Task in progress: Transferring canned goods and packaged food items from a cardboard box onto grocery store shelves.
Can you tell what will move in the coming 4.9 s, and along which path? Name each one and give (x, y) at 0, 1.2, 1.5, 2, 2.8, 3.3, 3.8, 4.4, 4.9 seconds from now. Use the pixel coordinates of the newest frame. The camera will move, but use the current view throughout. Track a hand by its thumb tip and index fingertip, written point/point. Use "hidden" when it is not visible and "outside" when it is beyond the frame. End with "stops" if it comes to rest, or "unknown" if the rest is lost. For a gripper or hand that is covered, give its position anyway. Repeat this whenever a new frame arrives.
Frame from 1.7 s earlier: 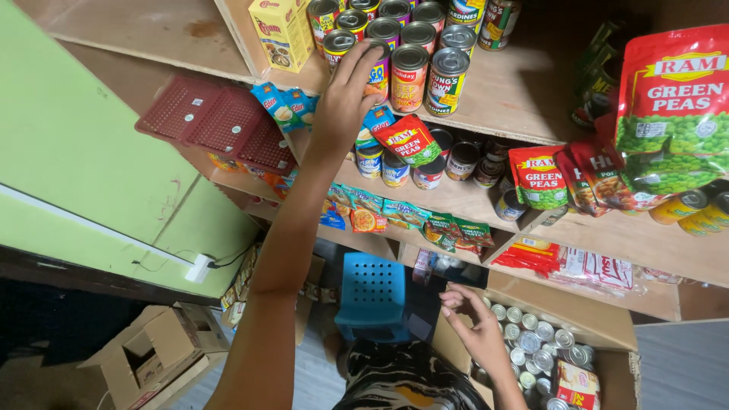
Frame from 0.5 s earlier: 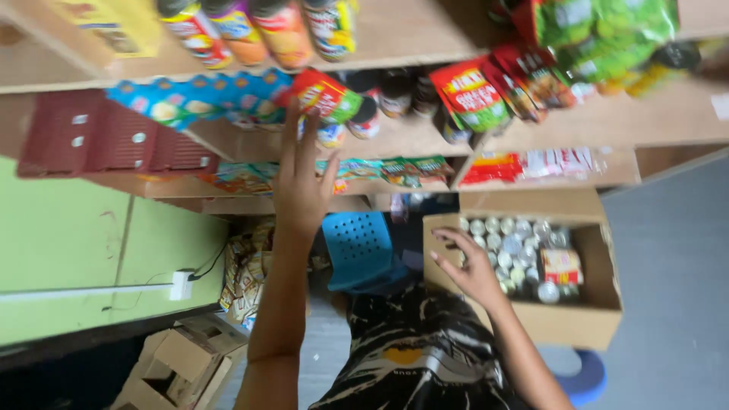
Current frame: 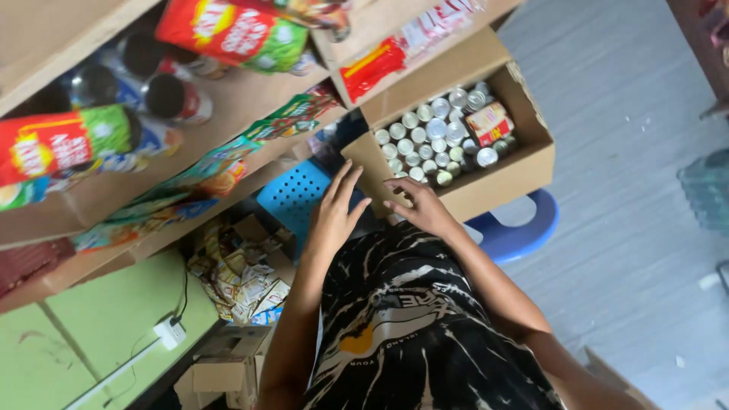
white, blue and yellow can: (486, 157) (487, 158) (462, 150) (312, 215) (261, 232) (275, 207) (258, 185) hidden hidden
left hand: (369, 200)/(357, 166) (390, 199)/(385, 174) (383, 203)/(378, 177) (318, 232)/(296, 194) (265, 238)/(246, 227) (258, 219)/(255, 208) (272, 202)/(234, 164) unknown
right hand: (386, 205)/(385, 183) (478, 157)/(491, 144) (465, 155)/(473, 139) (329, 211)/(319, 185) (274, 257)/(271, 218) (289, 227)/(287, 195) (299, 209)/(300, 176) (324, 200)/(324, 180) (341, 195)/(342, 176)

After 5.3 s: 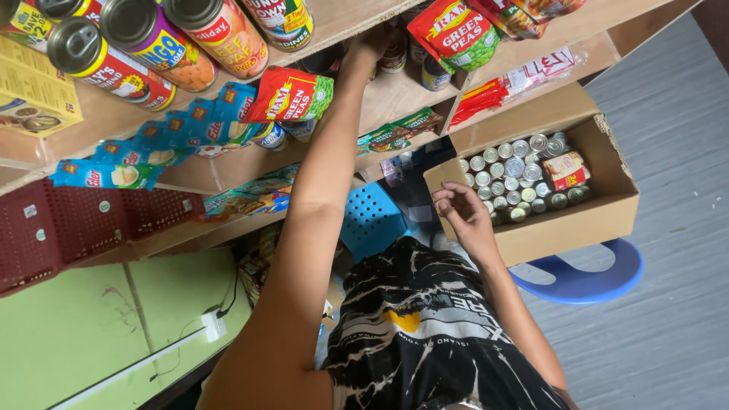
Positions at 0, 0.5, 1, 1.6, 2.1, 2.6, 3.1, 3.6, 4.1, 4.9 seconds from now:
red and green Young's Town can: hidden hidden hidden (506, 207) (506, 207) (504, 196) (496, 204) (462, 198) (468, 205) (488, 209)
left hand: (398, 29)/(388, 13) (394, 78)/(381, 46) (443, 222)/(443, 190) (469, 222)/(467, 195) (465, 216)/(462, 189) (464, 218)/(461, 194) (497, 219)/(488, 182) (469, 215)/(456, 188) (469, 222)/(442, 179) (496, 228)/(495, 192)
right hand: (443, 204)/(444, 187) (457, 206)/(459, 189) (480, 228)/(484, 218) (499, 212)/(510, 199) (501, 207)/(508, 199) (503, 204)/(514, 190) (512, 201)/(509, 188) (474, 204)/(470, 174) (470, 214)/(472, 171) (479, 228)/(484, 186)

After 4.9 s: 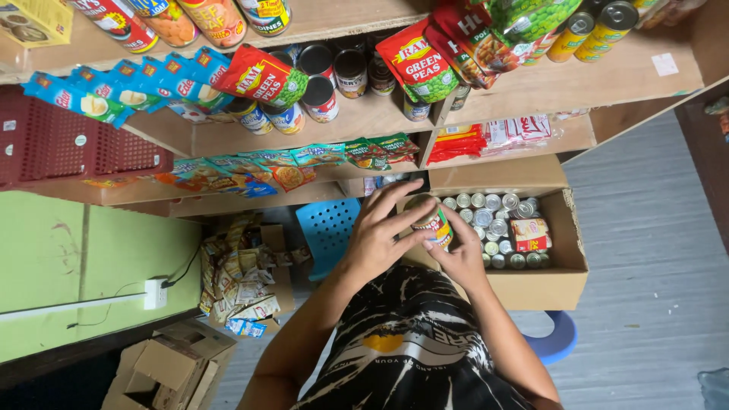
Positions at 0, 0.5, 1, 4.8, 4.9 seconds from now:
red and green Young's Town can: (431, 222) (441, 213) (419, 194) hidden hidden
left hand: (429, 235)/(432, 201) (388, 203)/(386, 194) (436, 204)/(412, 172) unknown
right hand: (424, 243)/(437, 207) (444, 236)/(436, 205) (398, 247)/(472, 188) (412, 206)/(412, 193) (414, 205)/(415, 192)

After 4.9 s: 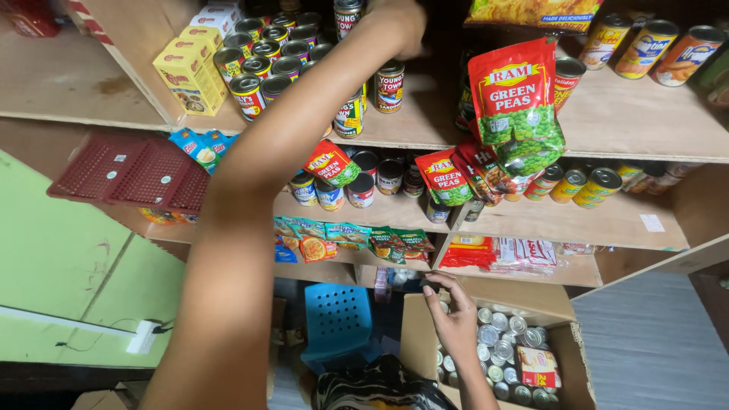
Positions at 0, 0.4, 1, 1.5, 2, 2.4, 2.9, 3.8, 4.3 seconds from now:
left hand: (417, 65)/(405, 27) (394, 65)/(397, 60) (392, 52)/(394, 51) (393, 46)/(396, 43) (409, 72)/(415, 56) (426, 248)/(436, 213) (424, 341)/(428, 323) (425, 332)/(428, 317) (419, 331)/(420, 317)
right hand: (426, 290)/(429, 278) (419, 293)/(421, 281) (416, 293)/(418, 281) (415, 293)/(417, 282) (426, 294)/(429, 282) (445, 307)/(448, 297) (445, 356)/(447, 350) (465, 336)/(488, 319) (475, 333)/(491, 328)

